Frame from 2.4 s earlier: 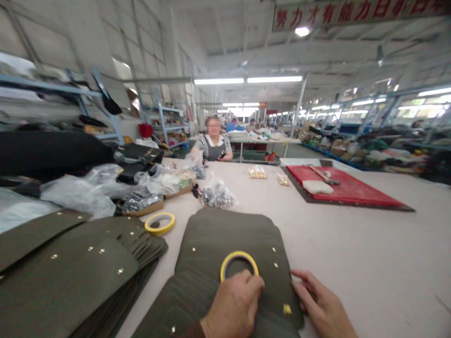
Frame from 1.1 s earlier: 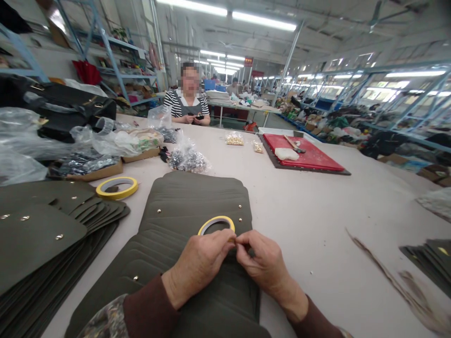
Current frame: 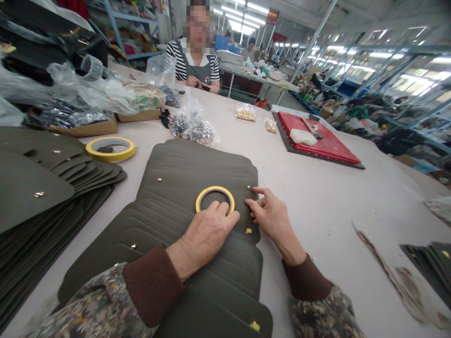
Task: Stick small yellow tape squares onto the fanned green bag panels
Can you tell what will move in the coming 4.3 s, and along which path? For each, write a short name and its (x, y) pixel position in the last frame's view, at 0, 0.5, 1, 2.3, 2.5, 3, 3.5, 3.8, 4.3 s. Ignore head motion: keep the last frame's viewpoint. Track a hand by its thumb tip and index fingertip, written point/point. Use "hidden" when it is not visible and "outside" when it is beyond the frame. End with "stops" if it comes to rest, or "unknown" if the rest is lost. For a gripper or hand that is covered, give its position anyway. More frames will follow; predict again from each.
yellow tape roll: (215, 202) (213, 199) (209, 191) (214, 201) (218, 199) (220, 201) (218, 201) (218, 201) (221, 204)
small yellow tape square: (246, 201) (245, 199) (252, 236) (252, 236) (252, 236) (252, 236) (252, 236) (252, 236) hidden
left hand: (227, 222)/(230, 224) (227, 217)/(228, 219) (221, 207)/(225, 209) (227, 212)/(224, 221) (234, 221)/(234, 226) (232, 223)/(232, 225) (231, 221)/(231, 223) (232, 220)/(232, 223) (236, 220)/(244, 202)
right hand: (250, 201)/(250, 197) (250, 200)/(246, 202) (260, 199)/(251, 193) unknown

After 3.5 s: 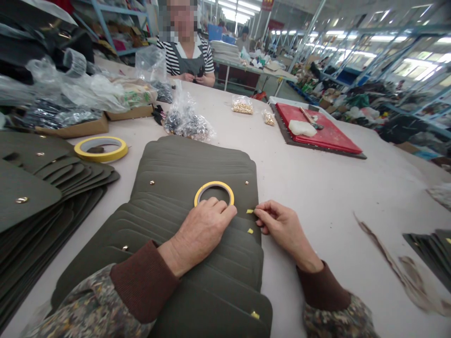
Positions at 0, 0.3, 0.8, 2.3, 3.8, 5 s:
yellow tape roll: (214, 197) (214, 198) (217, 200) (207, 194) (199, 188) (211, 194)
small yellow tape square: (249, 211) hidden hidden (251, 234) hidden hidden
small yellow tape square: hidden hidden hidden (241, 191) (252, 238) (252, 238)
left hand: (229, 217)/(229, 219) (230, 216)/(230, 219) (233, 216)/(241, 197) (220, 211)/(223, 214) (212, 204)/(216, 206) (222, 211)/(227, 215)
right hand: (255, 209)/(253, 211) (249, 211)/(246, 213) (247, 215)/(240, 208) (245, 193)/(244, 191) (254, 195)/(242, 187) (240, 201)/(240, 205)

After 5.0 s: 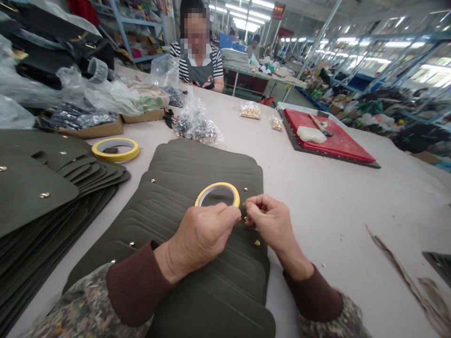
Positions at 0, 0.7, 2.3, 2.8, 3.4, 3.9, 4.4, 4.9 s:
yellow tape roll: (218, 199) (214, 200) (219, 199) (217, 196) (214, 193) (210, 194) (209, 194) (206, 197)
small yellow tape square: (245, 206) (246, 221) hidden hidden hidden (242, 228) stops
small yellow tape square: hidden hidden hidden hidden (236, 199) (247, 198) (243, 195) (240, 208)
left hand: (229, 217)/(233, 221) (229, 221)/(230, 223) (231, 214)/(239, 195) unknown
right hand: (247, 208)/(247, 211) (250, 221)/(247, 226) (242, 213)/(234, 212) unknown

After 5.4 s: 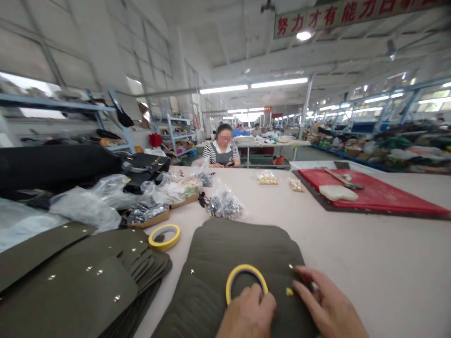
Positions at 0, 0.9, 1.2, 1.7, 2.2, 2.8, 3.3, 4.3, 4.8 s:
yellow tape roll: (247, 286) (247, 280) (255, 288) (253, 290) (252, 292) (251, 276) (252, 286) (261, 290) (260, 287)
small yellow tape square: hidden hidden hidden hidden hidden (305, 320) (303, 325) (300, 335) (300, 335)
left hand: (259, 316)/(265, 317) (267, 305)/(273, 307) (272, 308)/(275, 278) unknown
right hand: (294, 287)/(290, 276) (299, 307)/(291, 315) (291, 309)/(278, 296) unknown

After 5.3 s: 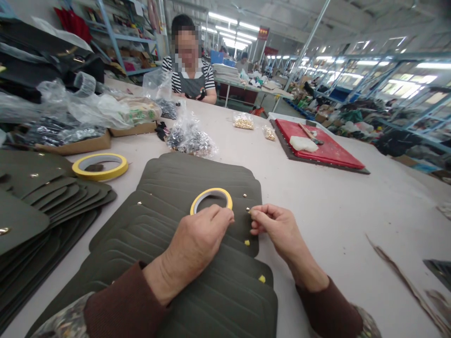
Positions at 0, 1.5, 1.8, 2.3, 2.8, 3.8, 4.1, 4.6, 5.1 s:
yellow tape roll: (211, 204) (201, 193) (198, 188) (199, 205) (214, 212) (206, 211) stops
small yellow tape square: (249, 211) (239, 252) stops
left hand: (229, 221)/(231, 225) (219, 211)/(219, 213) (213, 204)/(214, 207) (213, 223)/(217, 222) (230, 228)/(235, 208) (220, 233)/(222, 234) stops
right hand: (249, 210)/(249, 214) (253, 210)/(245, 206) (255, 207)/(245, 202) (257, 208)/(246, 204) (240, 227)/(233, 221) (247, 233)/(249, 237) (246, 236)/(246, 242) (246, 236)/(244, 243) (247, 235)/(247, 240)

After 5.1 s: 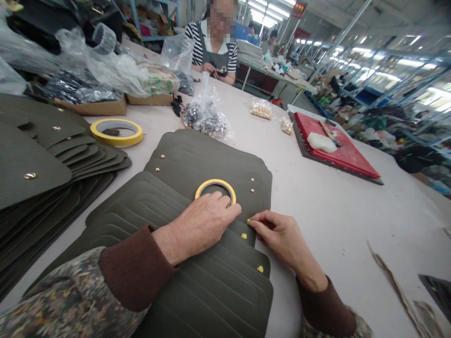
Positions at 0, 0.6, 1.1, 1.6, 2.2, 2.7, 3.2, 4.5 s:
yellow tape roll: (216, 194) (224, 196) (221, 194) (217, 185) (216, 189) (213, 193) (223, 191) (218, 175)
small yellow tape square: (249, 222) (245, 236) stops
small yellow tape square: hidden hidden (244, 209) (262, 193) (248, 196) (248, 198) (248, 215) (248, 215)
left hand: (229, 216)/(230, 219) (238, 214)/(250, 197) (232, 210)/(236, 217) (233, 208)/(233, 213) (231, 210)/(230, 213) (231, 213)/(229, 215) (237, 207)/(249, 193) (230, 194)/(233, 193)
right hand: (253, 222)/(252, 227) (256, 215)/(250, 207) (253, 214)/(245, 217) (263, 194)/(260, 197) (252, 197)/(248, 199) (252, 199)/(248, 200) (253, 206)/(250, 201) (258, 180)/(258, 183)

